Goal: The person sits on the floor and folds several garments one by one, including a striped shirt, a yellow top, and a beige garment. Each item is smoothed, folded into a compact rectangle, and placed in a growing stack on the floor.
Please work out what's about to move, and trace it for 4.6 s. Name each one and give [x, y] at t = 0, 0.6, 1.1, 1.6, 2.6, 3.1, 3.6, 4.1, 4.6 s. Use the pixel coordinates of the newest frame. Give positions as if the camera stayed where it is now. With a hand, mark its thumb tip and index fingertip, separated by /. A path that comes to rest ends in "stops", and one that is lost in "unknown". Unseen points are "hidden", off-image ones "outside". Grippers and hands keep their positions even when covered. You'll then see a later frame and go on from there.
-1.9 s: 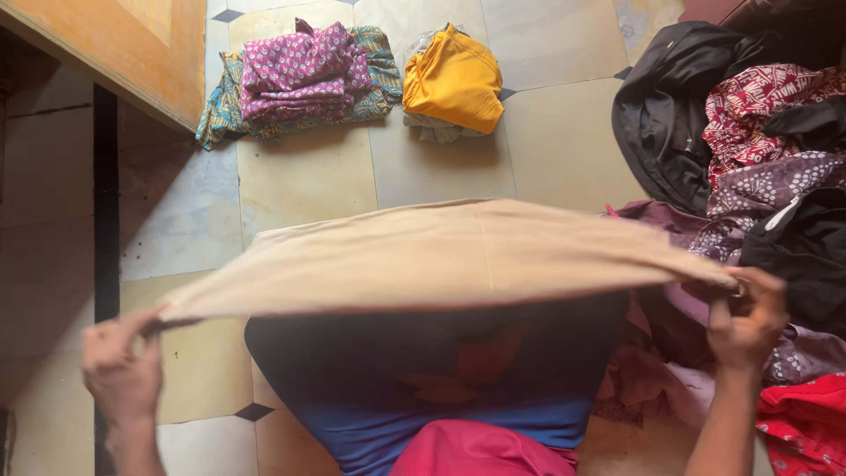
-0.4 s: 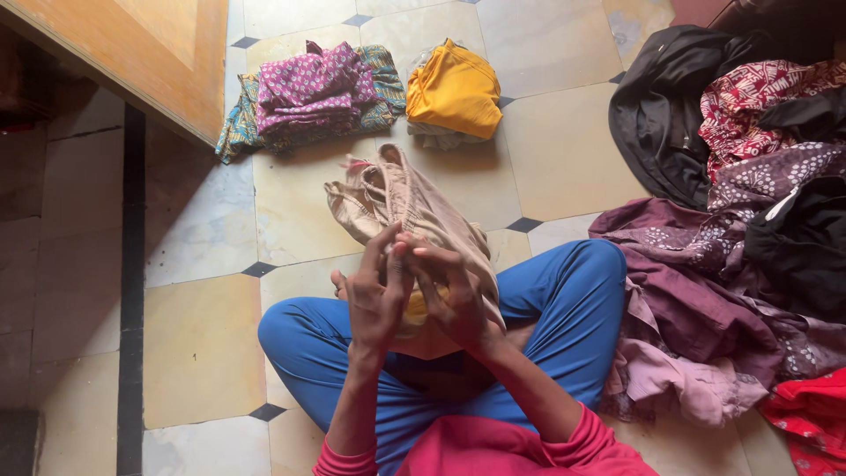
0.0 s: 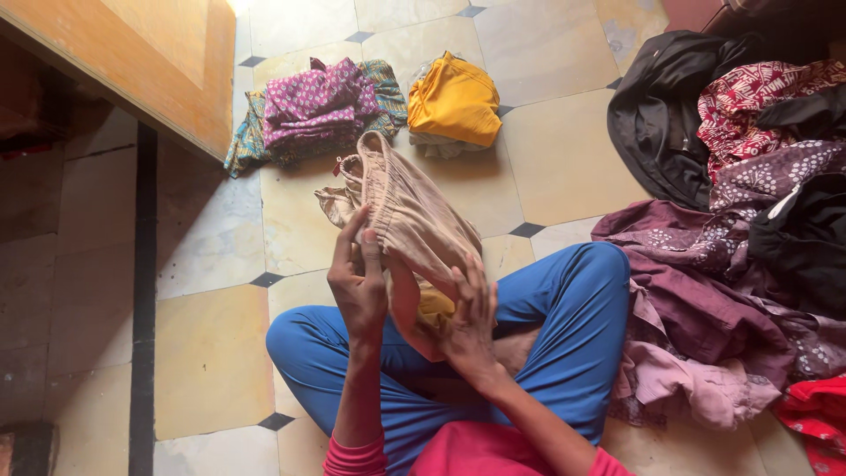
beige garment: [412, 235] [415, 192] [425, 237] [428, 232] [427, 231] [455, 221] [418, 220] [414, 227] [417, 230]
left hand: [369, 231]/[364, 207] [322, 209]/[314, 183] [350, 291]/[354, 282] [435, 253]/[425, 220] [439, 250]/[427, 219] [443, 235]/[432, 205] [390, 216]/[423, 209] [401, 230]/[387, 210] [424, 245]/[423, 210]
right hand: [429, 311]/[460, 263] [519, 237]/[528, 209] [501, 273]/[509, 244] [461, 255]/[466, 218] [483, 218]/[516, 204] [506, 185]/[523, 175] [401, 245]/[408, 207] [417, 234]/[416, 203] [431, 252]/[425, 222]

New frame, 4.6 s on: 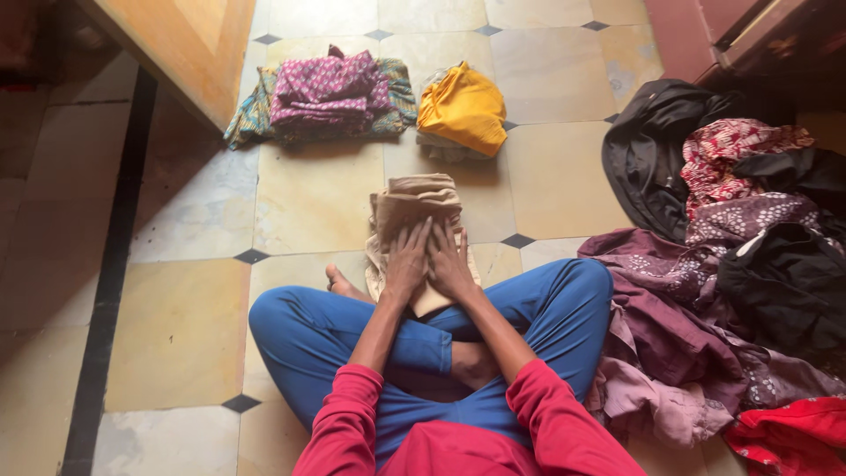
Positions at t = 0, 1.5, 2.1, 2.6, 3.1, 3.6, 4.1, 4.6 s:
beige garment: [418, 238] [428, 243] [427, 237] [425, 232] [434, 218] [432, 231] [430, 234] [433, 241]
left hand: [422, 254]/[428, 219] [395, 255]/[410, 233] [379, 273]/[411, 236] [376, 271]/[404, 232] [402, 250]/[404, 229] [403, 240]/[397, 248] [404, 249]/[395, 253] [412, 244]/[396, 212]
right hand: [428, 262]/[426, 232] [486, 251]/[463, 221] [466, 260]/[454, 224] [469, 233]/[465, 234] [482, 220]/[473, 223] [468, 232]/[475, 237] [439, 267]/[438, 234] [439, 268]/[432, 241]

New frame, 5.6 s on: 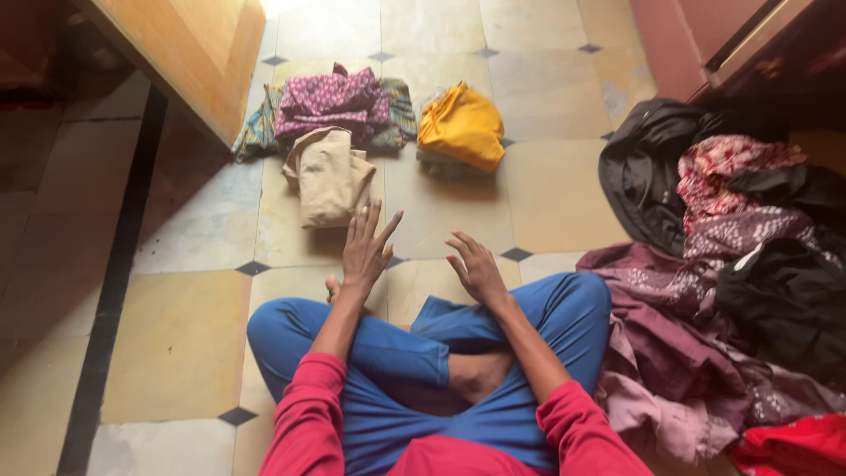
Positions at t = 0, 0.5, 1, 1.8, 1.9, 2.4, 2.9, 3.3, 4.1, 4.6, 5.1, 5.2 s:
plain mauve garment: [664, 331] [664, 331] [664, 331] [666, 320] [662, 312] [635, 297] [577, 309] [572, 296] [451, 272] [436, 274] [371, 238] [395, 244]
purple garment with white dot pattern: [730, 238] [730, 238] [730, 238] [730, 238] [730, 238] [709, 231] [750, 240] [764, 245] [695, 260] [727, 283] [728, 298] [728, 298]
small black garment: [783, 301] [783, 301] [783, 301] [783, 301] [783, 301] [755, 276] [733, 278] [716, 271] [671, 251] hidden hidden hidden
left hand: [383, 243]/[394, 210] [400, 268]/[414, 235] [406, 292]/[420, 255] [406, 291]/[418, 256] [406, 290]/[418, 256] [406, 288]/[417, 255] [485, 307]/[490, 278] [488, 265]/[492, 255] [301, 205]/[307, 182] [257, 218]/[266, 205] [303, 229]/[304, 220] [379, 245]/[380, 237]
right hand: [446, 258]/[446, 242] [449, 260]/[451, 253] [596, 248]/[596, 240] [620, 260]/[627, 255] [612, 254]/[618, 249] [567, 238]/[570, 230] [444, 263]/[448, 259] [516, 277]/[520, 252] [552, 271]/[561, 245] [705, 242]/[730, 228] [563, 256]/[593, 223] [475, 272]/[490, 240]

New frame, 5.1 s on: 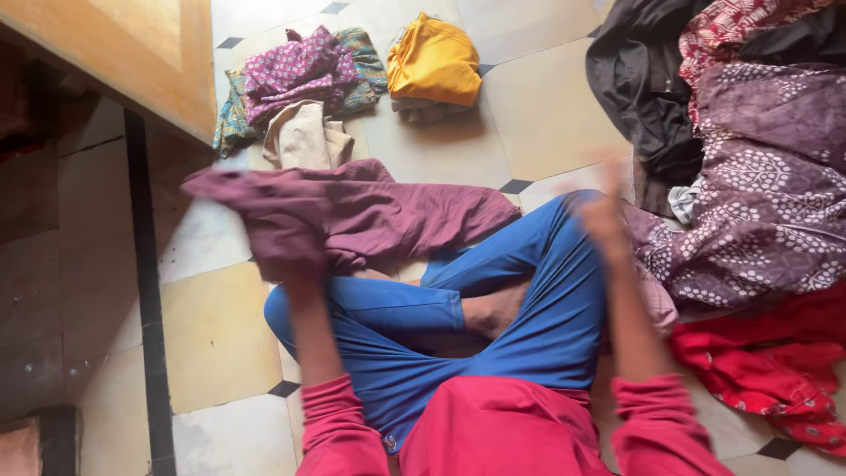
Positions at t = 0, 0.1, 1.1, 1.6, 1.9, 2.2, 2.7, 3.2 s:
beige garment: [307, 140] [307, 140] [307, 140] [307, 140] [310, 147] [314, 159] [326, 165] [303, 112]
plain mauve garment: [350, 214] [373, 217] [413, 231] [433, 273] stops
left hand: [287, 219]/[286, 209] [365, 217]/[366, 208] [443, 282]/[447, 262] [396, 319]/[429, 272] [328, 157]/[274, 137] [327, 177]/[284, 179] [334, 182]/[332, 183] [308, 141]/[291, 132]
right hand: [553, 188]/[582, 143] [467, 223]/[477, 185] [469, 273]/[463, 259] [469, 288]/[444, 287] [461, 296]/[437, 295] stops

